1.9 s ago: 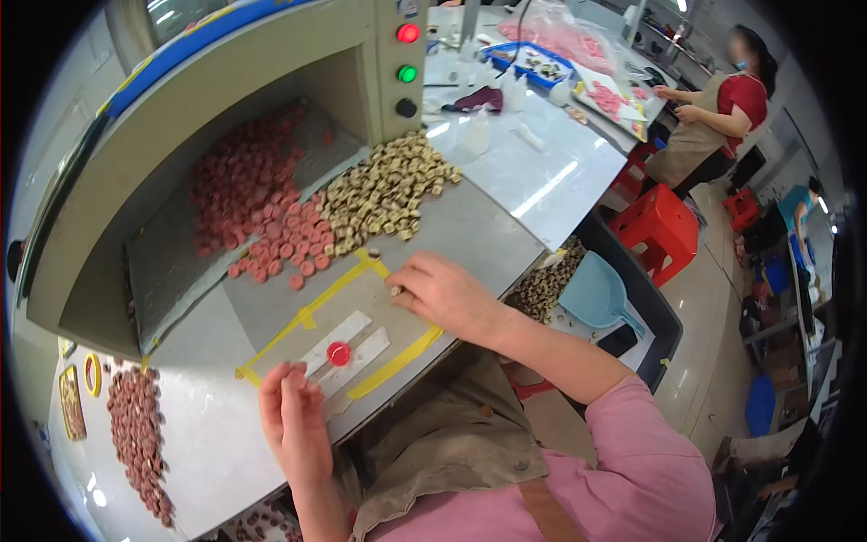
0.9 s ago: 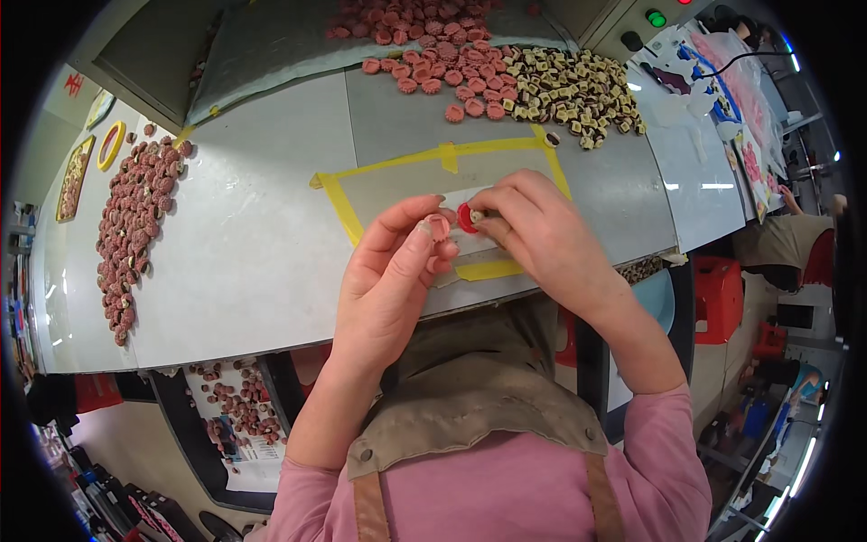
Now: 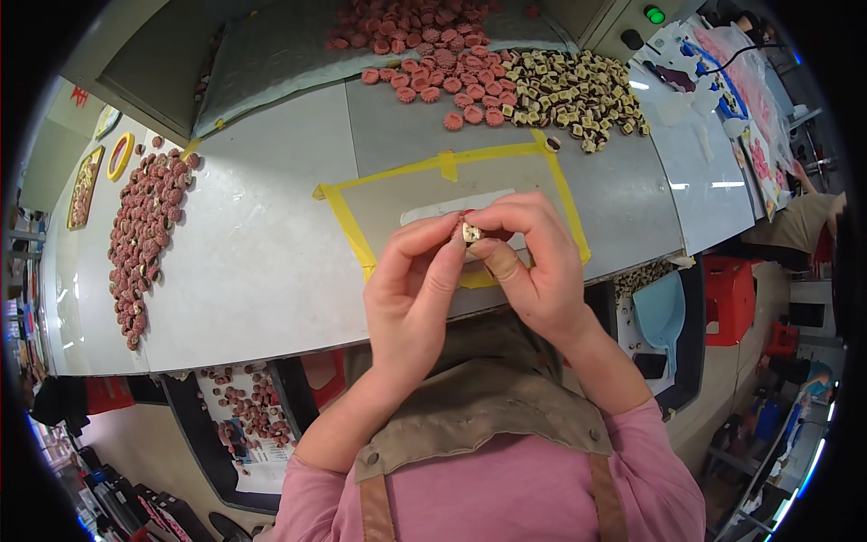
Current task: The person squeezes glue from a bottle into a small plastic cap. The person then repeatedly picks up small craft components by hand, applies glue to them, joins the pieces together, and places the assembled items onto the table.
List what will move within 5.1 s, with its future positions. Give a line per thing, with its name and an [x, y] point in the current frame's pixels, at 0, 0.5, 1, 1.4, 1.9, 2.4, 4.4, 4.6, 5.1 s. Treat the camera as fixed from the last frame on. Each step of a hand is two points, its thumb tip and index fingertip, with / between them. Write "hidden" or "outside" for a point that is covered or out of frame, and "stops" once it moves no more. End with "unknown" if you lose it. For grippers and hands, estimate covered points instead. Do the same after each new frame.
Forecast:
pink round craft cap: [461, 232] [479, 257] [461, 236] [321, 192] [214, 166] stops
cream and brown craft cube: [471, 233] [490, 260] [462, 243] [328, 199] [221, 170] stops
left hand: [451, 249]/[453, 218] [476, 273]/[443, 200] [459, 253]/[445, 206] [208, 180]/[201, 161] [464, 118]/[467, 92] [459, 121]/[456, 110] [433, 239]/[436, 205] [430, 237]/[432, 201] [426, 237]/[432, 203]
right hand: [472, 245]/[474, 219] [468, 280]/[476, 239] [488, 256]/[487, 214] [557, 158]/[558, 134] [560, 193]/[561, 183] [572, 197]/[573, 185] [505, 240]/[496, 230] stops

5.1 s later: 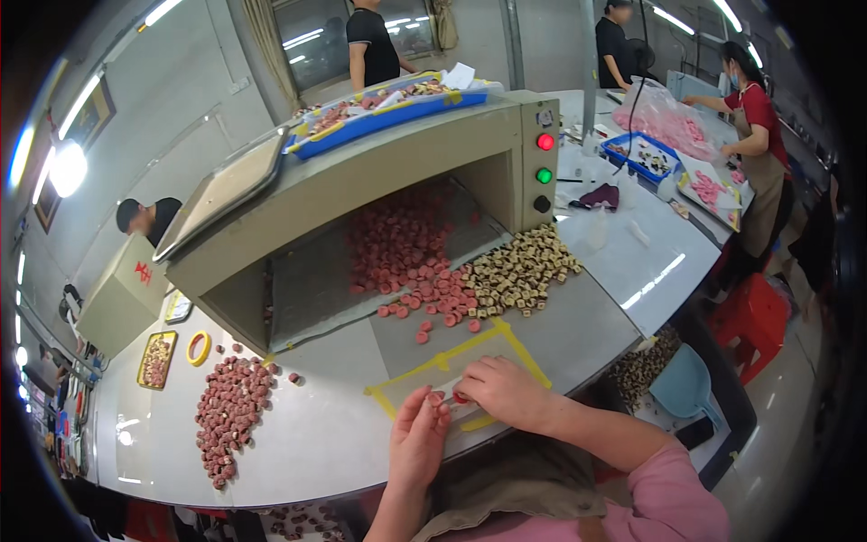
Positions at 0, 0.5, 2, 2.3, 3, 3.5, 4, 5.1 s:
pink round craft cap: [438, 398] [422, 397] [443, 392] [447, 385] [457, 385] hidden hidden hidden
left hand: [423, 407]/[424, 388] [413, 405]/[414, 386] [432, 396]/[440, 379] [442, 389]/[448, 372] [471, 398]/[441, 360] [336, 364]/[332, 352] [412, 348]/[409, 323] [398, 335]/[393, 320]
right hand: [471, 399]/[470, 396] [461, 394]/[463, 390] [470, 381]/[458, 375] [462, 387]/[452, 376] [460, 394]/[454, 372] [472, 327]/[462, 310] [484, 317]/[475, 303] [533, 355]/[528, 345]

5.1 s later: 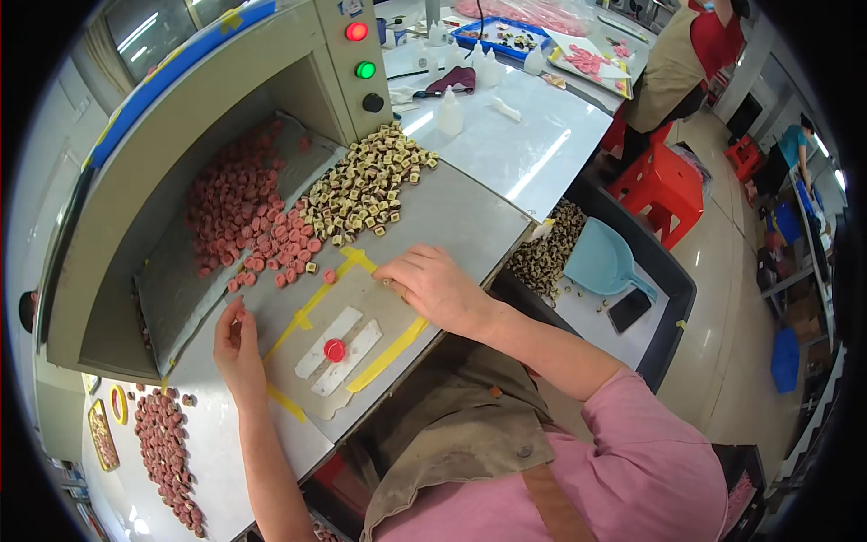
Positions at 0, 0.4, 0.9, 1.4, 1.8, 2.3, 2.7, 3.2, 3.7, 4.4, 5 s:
right hand: [395, 288]/[385, 278] [394, 287]/[386, 272] [388, 291]/[381, 272] [387, 297]/[384, 278] stops

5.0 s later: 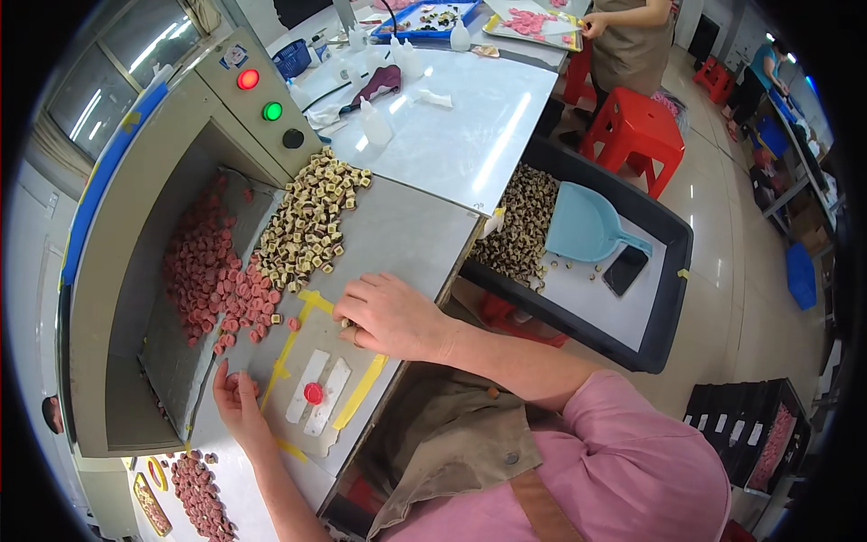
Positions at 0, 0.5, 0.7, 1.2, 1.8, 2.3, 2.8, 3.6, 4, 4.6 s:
pink round craft cap: [234, 382] [233, 385] [234, 390] [237, 402] [242, 419] [286, 423] [279, 435] [289, 431] [297, 422] [323, 416]
cream and brown craft cube: [344, 322] [341, 324] [342, 323] [338, 326] [351, 320] [338, 327] [307, 386] [310, 394] [294, 426] [328, 416]
right hand: [348, 336]/[347, 321] [351, 334]/[343, 320] [352, 332]/[341, 317] [346, 336]/[338, 322] [359, 325]/[348, 311] [347, 326]/[340, 318] [312, 380]/[303, 371] [321, 397]/[310, 392] [303, 427]/[286, 418] [339, 422]/[312, 408]

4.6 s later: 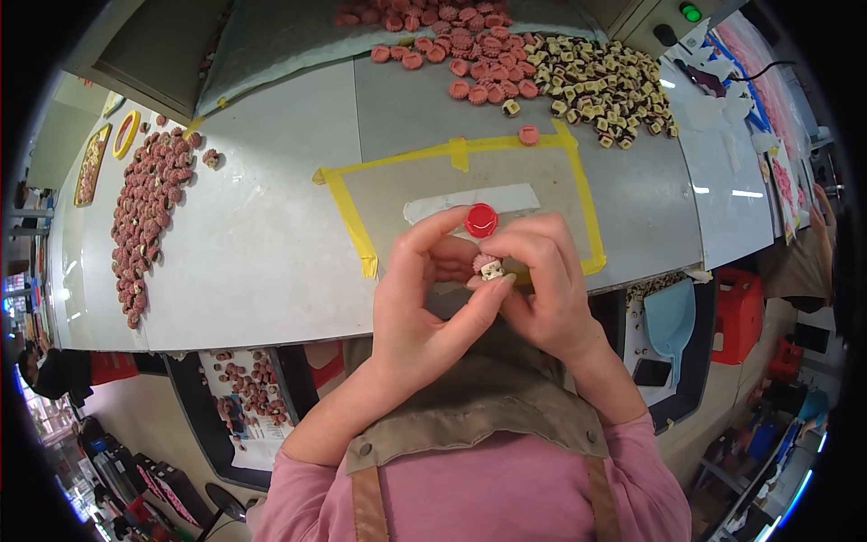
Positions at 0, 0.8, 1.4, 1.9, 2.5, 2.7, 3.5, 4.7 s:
pink round craft cap: hidden hidden hidden [404, 51] [374, 210] [377, 214] [364, 220] [405, 230]
cream and brown craft cube: [512, 107] [512, 107] [557, 147] [598, 189] [542, 198] [535, 202] [500, 203] [448, 222]
left hand: [488, 281]/[458, 205] [182, 172]/[176, 160] [422, 108]/[427, 86] [412, 65]/[412, 51] [353, 213]/[373, 182] [353, 222]/[378, 187] [339, 226]/[367, 190] [392, 241]/[404, 208]
right hand: [478, 281]/[489, 243] [589, 234]/[595, 198] [477, 117]/[472, 97] [596, 205]/[598, 184] [545, 220]/[543, 188] [542, 218]/[537, 185] [512, 213]/[510, 194] [452, 232]/[446, 209]

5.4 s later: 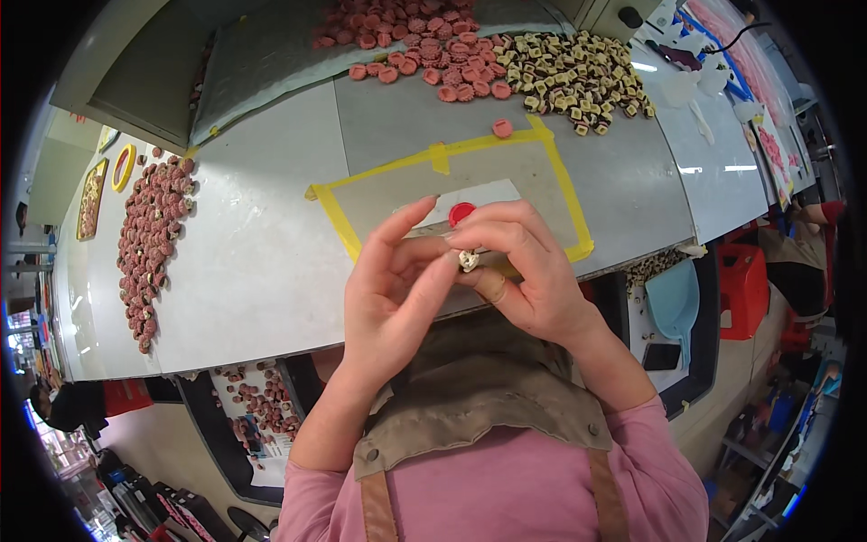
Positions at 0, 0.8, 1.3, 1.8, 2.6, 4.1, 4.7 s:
left hand: [456, 272]/[435, 208] [189, 194]/[179, 180] [465, 110]/[476, 93] [426, 104]/[423, 91] [400, 237]/[420, 199] [402, 234]/[409, 202] [402, 236]/[407, 206]
right hand: [461, 279]/[463, 242] [515, 139]/[506, 112] [544, 132]/[539, 113] [564, 165]/[567, 151] [558, 213]/[558, 191] [473, 229]/[477, 213] [462, 234]/[464, 219]

